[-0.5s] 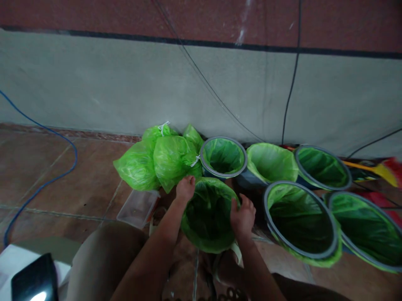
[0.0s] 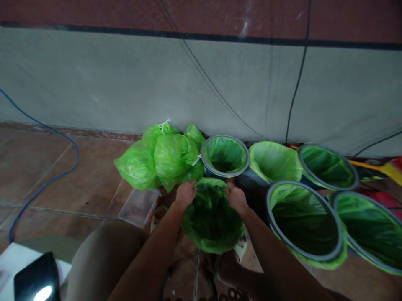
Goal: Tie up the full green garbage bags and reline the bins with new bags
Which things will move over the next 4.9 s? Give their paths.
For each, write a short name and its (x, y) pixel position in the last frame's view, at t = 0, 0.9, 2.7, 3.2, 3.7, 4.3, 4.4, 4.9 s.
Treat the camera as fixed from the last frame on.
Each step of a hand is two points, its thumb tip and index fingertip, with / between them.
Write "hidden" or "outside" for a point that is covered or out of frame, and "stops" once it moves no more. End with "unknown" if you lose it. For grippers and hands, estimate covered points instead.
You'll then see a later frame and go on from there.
green bin liner bag: (212, 215) (213, 217) (215, 216) (215, 215) (213, 218) (216, 218) (217, 219) (216, 222)
grey bin rim ring: (305, 221) (305, 221) (305, 221) (305, 221) (305, 221) (305, 221) (309, 220) (313, 206)
left hand: (195, 189)/(195, 184) (202, 188)/(200, 179) (186, 206)/(184, 193) (186, 207)/(185, 192) (191, 201)/(189, 189) (200, 197)/(199, 184) (204, 200)/(205, 189) (210, 190)/(209, 185)
right hand: (226, 191)/(226, 189) (217, 197)/(213, 190) (202, 201)/(206, 200) unknown

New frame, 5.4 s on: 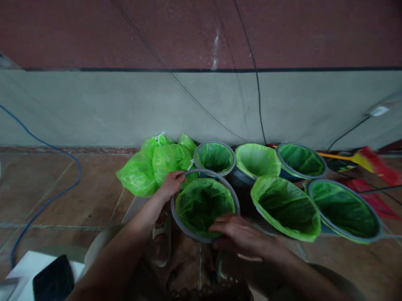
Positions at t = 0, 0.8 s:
left hand: (186, 175)/(186, 175) (184, 190)/(183, 191)
right hand: (214, 239)/(209, 232) (230, 198)/(231, 198)

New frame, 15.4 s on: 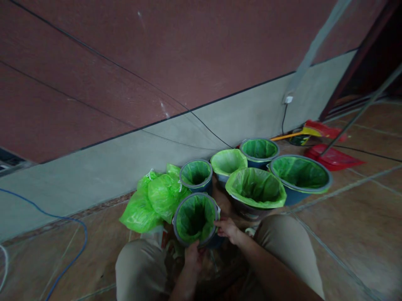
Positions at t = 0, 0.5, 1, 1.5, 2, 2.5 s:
left hand: (199, 240)/(198, 239) (198, 244)/(193, 241) (195, 234)/(196, 237) (196, 230)/(195, 233) (184, 231)/(184, 234) (196, 231)/(194, 233)
right hand: (213, 222)/(216, 222) (214, 221)/(218, 222) (204, 227)/(207, 229) (210, 217)/(213, 221) (213, 214)/(216, 218) unknown

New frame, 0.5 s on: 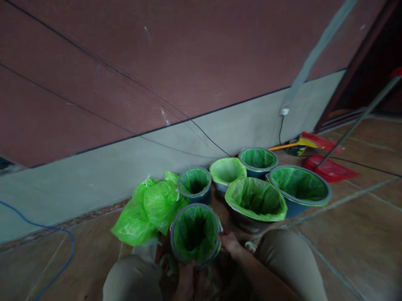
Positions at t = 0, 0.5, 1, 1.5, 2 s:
grey bin rim ring: (196, 235) (191, 233) (195, 227) stops
left hand: (196, 261)/(191, 258) (193, 250)/(194, 252) (194, 245)/(193, 249) (181, 246)/(181, 249) (194, 247)/(192, 249)
right hand: (213, 235)/(217, 236) (202, 242)/(206, 244) (209, 231)/(213, 236) (212, 228)/(215, 232) unknown

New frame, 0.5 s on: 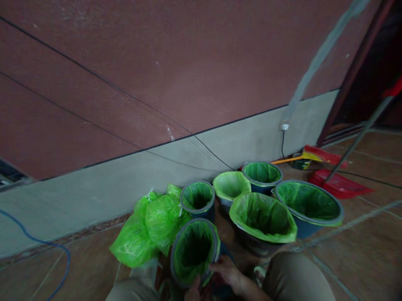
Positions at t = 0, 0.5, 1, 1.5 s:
left hand: (196, 274)/(197, 278) (198, 269)/(196, 273) (184, 269)/(184, 273) (197, 271)/(195, 273)
right hand: (207, 265)/(210, 268) (214, 252)/(218, 258) (217, 248)/(221, 254) unknown

